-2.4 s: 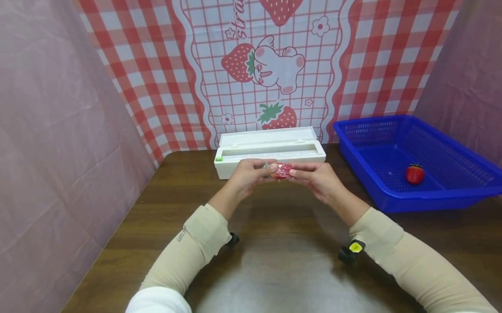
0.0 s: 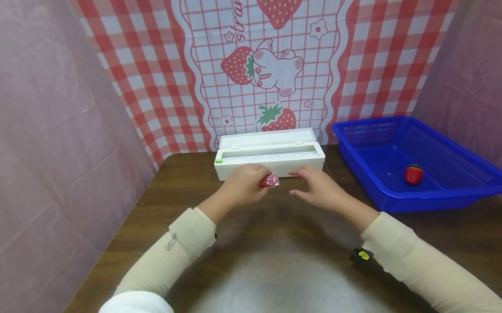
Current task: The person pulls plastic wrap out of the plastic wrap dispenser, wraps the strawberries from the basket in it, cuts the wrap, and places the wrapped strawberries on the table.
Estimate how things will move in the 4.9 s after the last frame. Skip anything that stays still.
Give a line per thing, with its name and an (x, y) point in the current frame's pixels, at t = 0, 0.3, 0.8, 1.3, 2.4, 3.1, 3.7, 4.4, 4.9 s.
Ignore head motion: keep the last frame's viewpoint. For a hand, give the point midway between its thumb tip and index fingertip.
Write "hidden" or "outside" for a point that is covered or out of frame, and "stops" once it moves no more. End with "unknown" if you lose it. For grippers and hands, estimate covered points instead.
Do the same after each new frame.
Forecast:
plastic-wrapped strawberry: (268, 181) (258, 183) (239, 187) (218, 189) (197, 196) stops
left hand: (274, 181) (264, 183) (246, 187) (225, 190) (205, 196) (206, 186) (232, 158) (234, 161) (233, 155)
right hand: (294, 183) (302, 184) (309, 188) (310, 190) (311, 194) (309, 186) (313, 155) (312, 155) (313, 148)

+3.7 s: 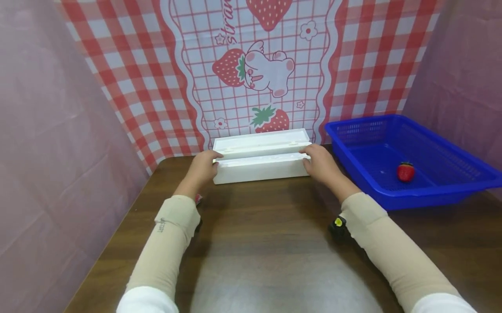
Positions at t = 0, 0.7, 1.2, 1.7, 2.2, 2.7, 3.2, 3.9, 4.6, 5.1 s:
clear plastic wrap sheet: hidden (263, 157) (262, 155) (262, 154) (263, 152) (262, 150) (263, 148) (264, 145) (263, 142) (262, 138)
left hand: (226, 160) (228, 163) (227, 158) (227, 157) (226, 152) (225, 150) (225, 147) (223, 142) (220, 133) (218, 127)
right hand: (306, 155) (306, 155) (306, 149) (306, 146) (306, 142) (307, 138) (310, 135) (312, 129) (313, 120) (314, 115)

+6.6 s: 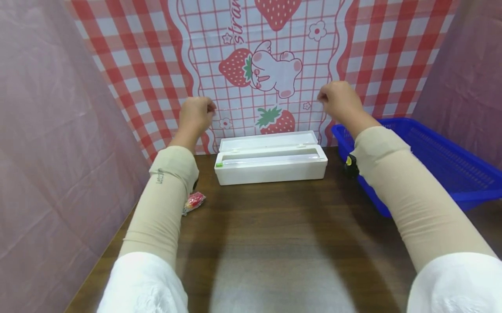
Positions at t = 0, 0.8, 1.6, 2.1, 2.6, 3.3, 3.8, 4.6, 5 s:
clear plastic wrap sheet: (268, 131) (267, 126) (268, 121) (268, 117) (269, 114) (269, 114) (272, 129) (276, 182) (276, 199)
left hand: (219, 111) (216, 100) (214, 88) (212, 80) (211, 73) (209, 73) (204, 104) (214, 205) (223, 235)
right hand: (324, 100) (327, 88) (330, 76) (333, 67) (335, 61) (340, 61) (353, 89) (361, 198) (353, 231)

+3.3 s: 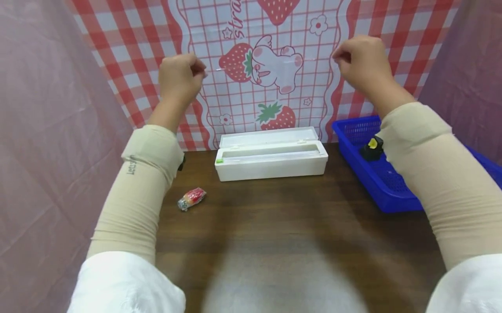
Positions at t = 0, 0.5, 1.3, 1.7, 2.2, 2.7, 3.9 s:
clear plastic wrap sheet: (270, 110) (272, 125) (277, 178) (276, 195) (276, 200) stops
left hand: (209, 69) (204, 101) (215, 201) (224, 231) (230, 240) (229, 248) (261, 232)
right hand: (341, 57) (354, 85) (361, 194) (353, 226) (345, 239) (342, 245) (384, 172)

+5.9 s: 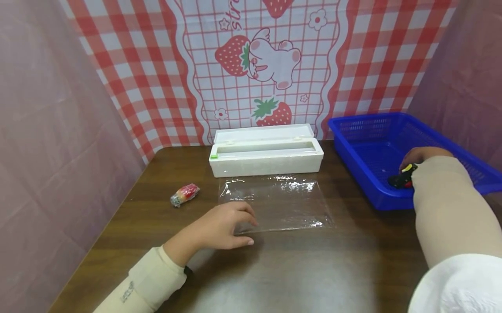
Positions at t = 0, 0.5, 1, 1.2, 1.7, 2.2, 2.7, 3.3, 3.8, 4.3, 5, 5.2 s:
red strawberry with green leaves: hidden hidden (403, 163) (400, 158) (386, 153) (349, 171) (300, 190) (270, 207) stops
left hand: (259, 233) (259, 232) (259, 233) (259, 233) (258, 234) (258, 235) (255, 235) (255, 234) (256, 234) (256, 234) (230, 235) (228, 237)

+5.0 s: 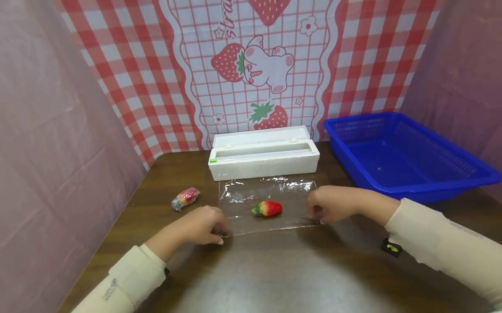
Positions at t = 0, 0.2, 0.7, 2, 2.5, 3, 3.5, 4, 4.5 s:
clear plastic wrap sheet: (271, 199) (271, 199) (270, 199) (269, 193) (269, 193) (269, 192) (269, 192) (268, 187) (268, 186)
left hand: (230, 235) (228, 238) (226, 236) (225, 208) (229, 211) (227, 212) (235, 206) (267, 212) (271, 206)
right hand: (322, 217) (333, 224) (333, 223) (324, 200) (323, 203) (327, 203) (317, 195) (281, 210) (279, 205)

